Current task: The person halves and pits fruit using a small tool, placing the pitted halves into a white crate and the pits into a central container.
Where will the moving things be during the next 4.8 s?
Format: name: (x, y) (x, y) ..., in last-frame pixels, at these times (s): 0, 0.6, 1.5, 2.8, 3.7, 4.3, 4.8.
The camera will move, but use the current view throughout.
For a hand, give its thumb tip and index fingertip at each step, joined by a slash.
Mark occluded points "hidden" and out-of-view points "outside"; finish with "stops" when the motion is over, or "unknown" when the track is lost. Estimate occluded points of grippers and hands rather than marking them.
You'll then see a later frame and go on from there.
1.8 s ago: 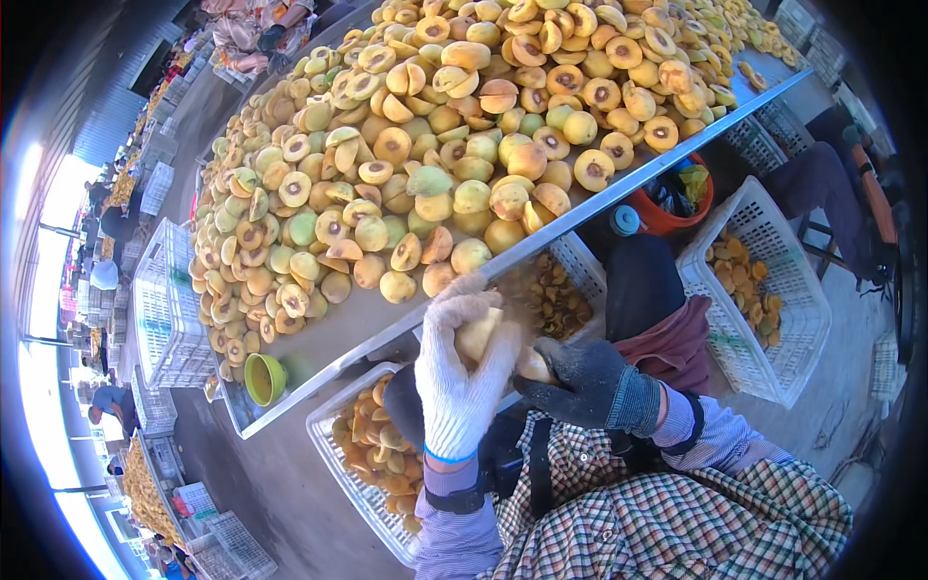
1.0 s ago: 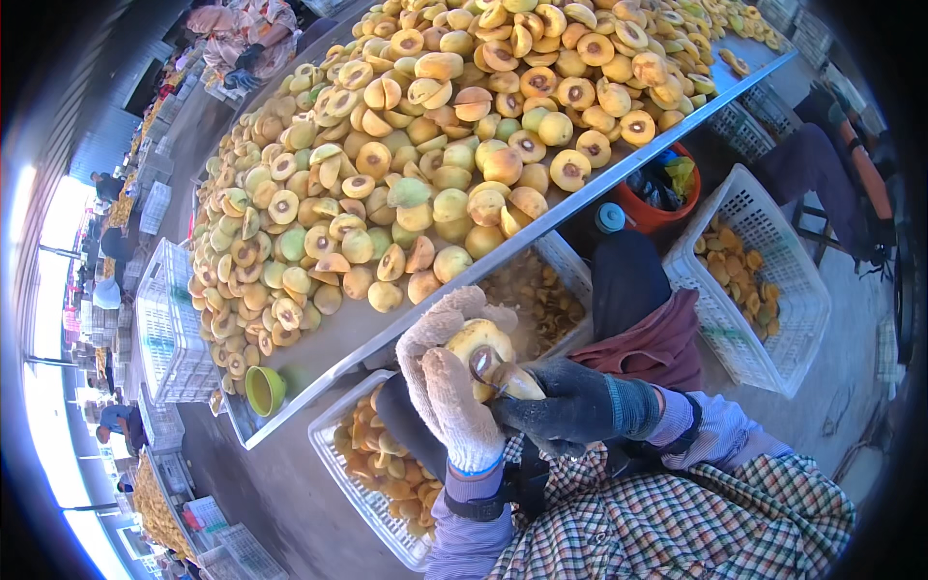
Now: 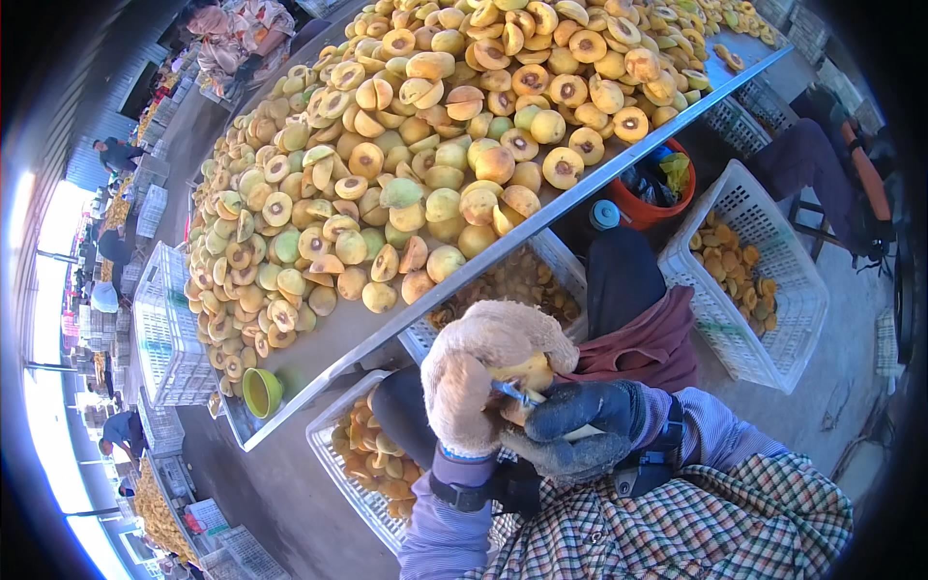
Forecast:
metal loop pitting tool: (525, 396) (523, 332) (501, 347) (494, 369) (510, 378) (513, 379) (524, 384)
pale yellow peach half: (378, 296) (378, 296) (377, 269) (423, 337) (471, 365) (478, 362) (497, 367)
left hand: (458, 368)/(511, 344) (357, 377)/(348, 372) (399, 273)/(369, 263) (371, 341)/(415, 298) (447, 331)/(487, 311) (409, 347)/(467, 317) (452, 380)/(485, 326)
right hand: (517, 406)/(519, 438) (522, 357)/(528, 388) (487, 377)/(495, 391) (488, 403)/(483, 390) (501, 409)/(507, 425) (499, 407)/(499, 417) (508, 413)/(512, 432)

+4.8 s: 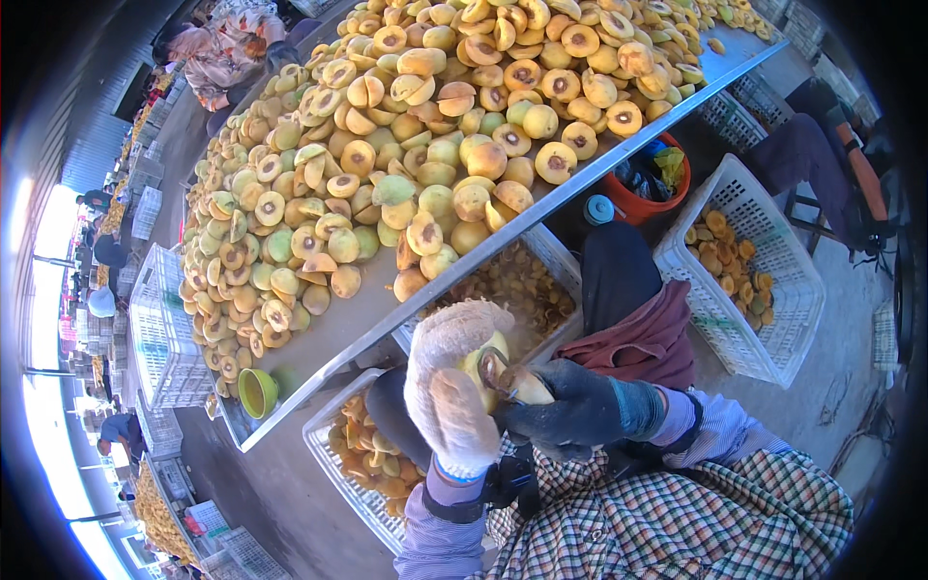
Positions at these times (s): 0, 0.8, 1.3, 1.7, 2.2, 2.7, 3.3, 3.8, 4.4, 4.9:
metal loop pitting tool: (518, 381) (515, 361) (522, 365) (542, 353) (556, 354) (542, 351) hidden hidden hidden hidden
pale yellow peach half: (486, 365) (479, 345) (490, 338) (515, 314) (511, 319) (508, 324) (531, 340) (547, 349) (552, 352) (545, 347)
left hand: (443, 379)/(477, 323) (411, 310)/(476, 297) (470, 342)/(485, 302) (511, 320)/(508, 284) (533, 317)/(534, 282) (520, 323)/(506, 288) (553, 338)/(548, 297) (567, 361)/(570, 325) (584, 364)/(580, 331) (570, 354)/(570, 333)
right hand: (502, 411)/(507, 430) (500, 386)/(508, 402) (503, 390)/(505, 409) (525, 379)/(525, 411) (531, 369)/(543, 410) (549, 410)/(514, 395) (545, 370)/(570, 415) (570, 373)/(545, 400) (558, 355)/(532, 382) (542, 363)/(530, 386)

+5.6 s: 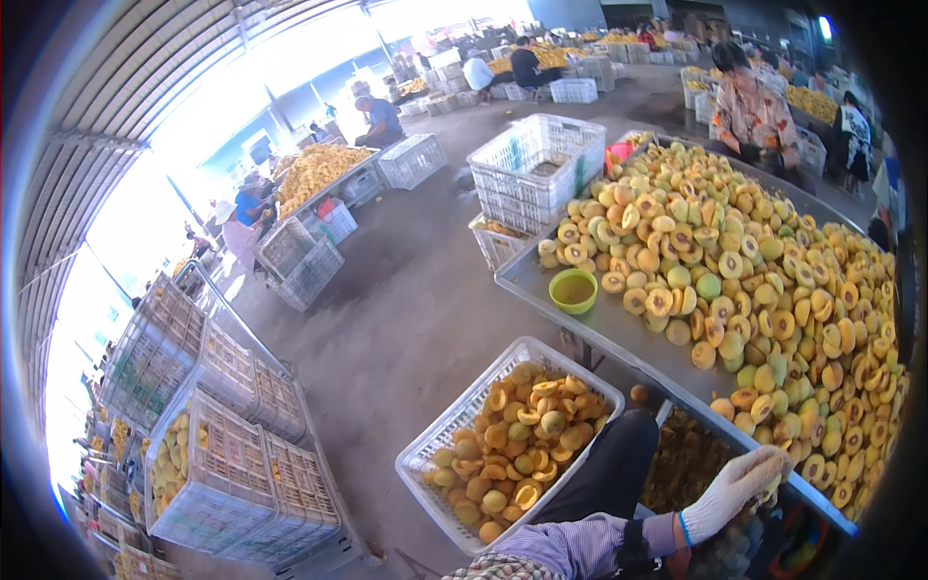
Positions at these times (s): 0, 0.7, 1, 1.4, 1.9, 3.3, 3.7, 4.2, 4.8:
metal loop pitting tool: hidden (726, 504) (701, 510) (684, 515) (734, 498) (760, 489) (721, 506) (718, 512) (725, 528)
golden peach half: (722, 409) (722, 409) (722, 409) (722, 409) hidden (731, 479) (730, 472) (743, 486) (698, 441)
left hand: (777, 466)/(787, 467) (630, 404)/(633, 391) (718, 498)/(734, 474) (734, 441)/(737, 435) (740, 412)/(746, 402) (736, 473)/(739, 449) (731, 442)/(738, 440) (746, 461)/(752, 458) (768, 508)/(766, 497)
right hand: (749, 506)/(730, 518) (710, 512)/(695, 525) (684, 514)/(676, 515) (670, 521)/(667, 518) (723, 504)/(716, 502) (744, 496)/(740, 489) (708, 515)/(713, 502) (709, 520)/(699, 510) (719, 539)/(694, 546)

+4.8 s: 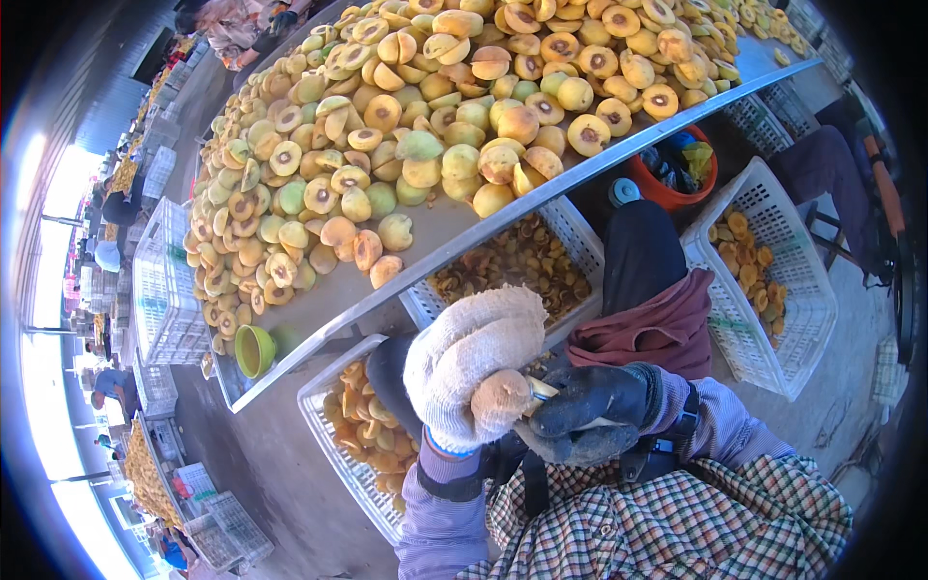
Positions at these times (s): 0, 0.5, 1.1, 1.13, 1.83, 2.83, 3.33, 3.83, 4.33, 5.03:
metal loop pitting tool: (539, 389) (532, 330) (512, 326) (511, 327) (502, 351) (529, 338) (532, 347) (520, 370) (524, 368) (560, 348)
golden peach half: (401, 358) (355, 361) hidden hidden hidden hidden hidden hidden hidden hidden
orange peach half: (339, 233) (339, 233) (377, 232) (387, 237) (449, 327) (503, 307) (476, 340) (489, 359) (495, 352) hidden
left hand: (525, 376)/(526, 326) (334, 338)/(351, 333) (375, 250)/(376, 240) (384, 261)/(384, 245) (397, 331)/(443, 284) (459, 320)/(469, 261) (461, 334)/(468, 298) (433, 364)/(452, 306) (422, 372)/(450, 299) (554, 363)/(541, 290)
right hand: (542, 420)/(532, 442) (520, 363)/(523, 390) (501, 354)/(504, 355) (502, 353)/(504, 353) (495, 385)/(485, 361) (511, 372)/(515, 394) (523, 382)/(511, 359) (506, 410)/(499, 383) (510, 405)/(492, 389) (562, 373)/(516, 406)

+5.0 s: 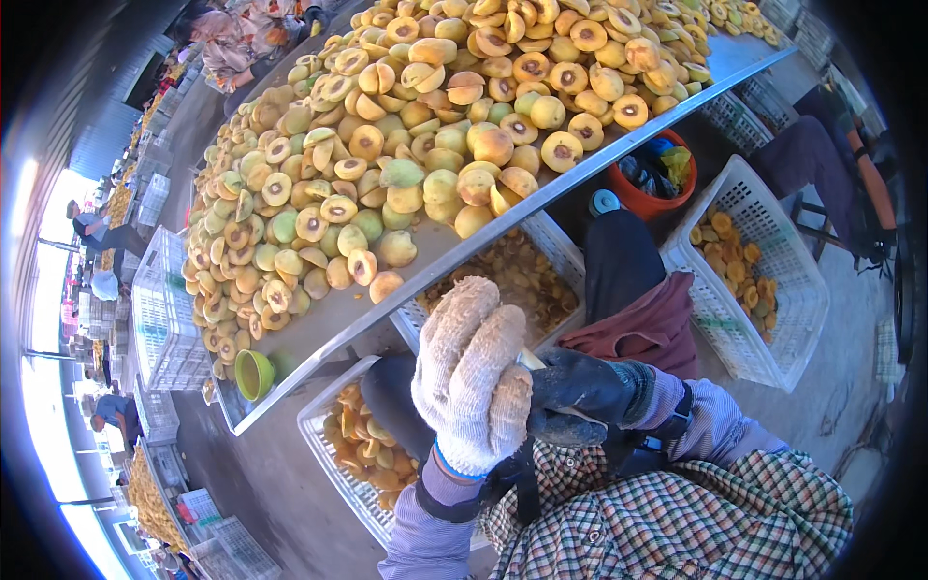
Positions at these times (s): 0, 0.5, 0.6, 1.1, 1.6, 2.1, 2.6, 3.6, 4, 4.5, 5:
metal loop pitting tool: (529, 360) (524, 346) (536, 351) hidden hidden hidden (516, 389) (523, 341) (499, 355) (479, 375) (489, 360)
orange peach half: hidden hidden hidden hidden hidden hidden (516, 367) (351, 438) hidden hidden hidden
left hand: (514, 373)/(499, 307) (493, 313)/(499, 284) (502, 316)/(506, 284) (536, 325)/(523, 287) (540, 305)/(531, 287) (552, 336)/(550, 314) (473, 346)/(519, 317) (323, 443)/(333, 426) (461, 491)/(450, 486) (362, 423)/(355, 417) (364, 420)/(348, 411)
right hand: (531, 383)/(493, 416) (518, 361)/(540, 424) (522, 362)/(544, 421) (540, 356)/(577, 411) (557, 362)/(538, 386) (550, 366)/(536, 394) (511, 408)/(522, 435) (541, 375)/(536, 371) (515, 385)/(511, 385) (478, 406)/(504, 415) (484, 385)/(505, 401)

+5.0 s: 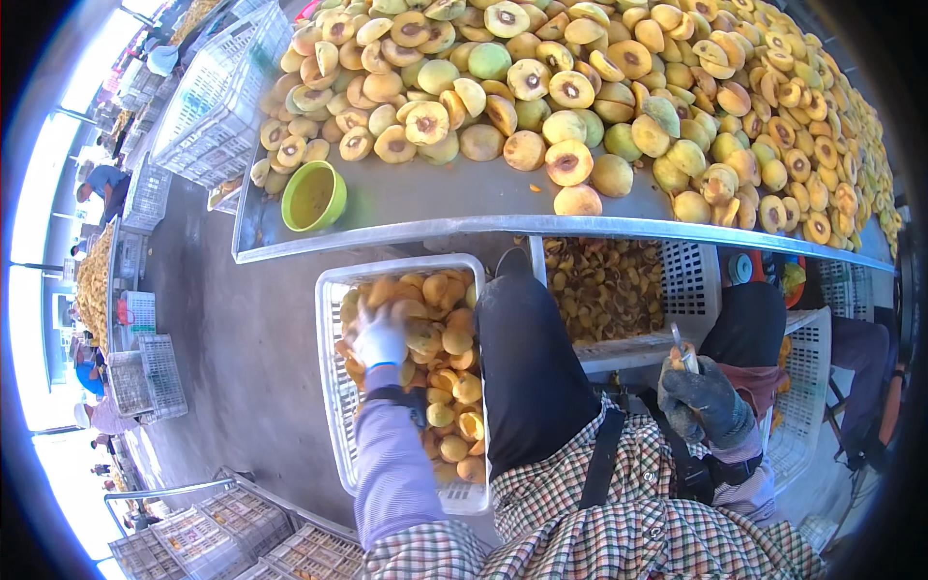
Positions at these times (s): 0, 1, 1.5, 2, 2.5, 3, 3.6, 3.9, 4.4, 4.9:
metal loop pitting tool: (682, 352) (648, 344) (700, 328) (709, 345) (703, 341) (730, 365) (743, 384) (761, 384) (726, 344) (741, 313)
blushed yellow peach half: (568, 162) (568, 162) (549, 168) (545, 181) (699, 294) (763, 328) (806, 363) (719, 325) hidden hidden
greenish-yellow peach half: (610, 174) (610, 174) (610, 174) (610, 174) (610, 174) (610, 174) (610, 174) (610, 174) (610, 174) (685, 233)
left hand: (398, 317)/(383, 298) (557, 225)/(553, 194) (556, 180)/(550, 145) (560, 187)/(536, 162) (701, 266)/(683, 237) (771, 324)/(745, 282) (820, 381)/(797, 340) (696, 243)/(721, 273) (620, 197)/(598, 170) (674, 189)/(680, 184)
right hand: (665, 374)/(666, 399) (636, 365)/(627, 366) (689, 351)/(674, 346) (704, 370)/(681, 358) (697, 373)/(687, 358) (730, 390)/(698, 391) (735, 397)/(722, 441) (763, 405)/(741, 427) (723, 374)/(700, 403) (737, 336)/(718, 347)

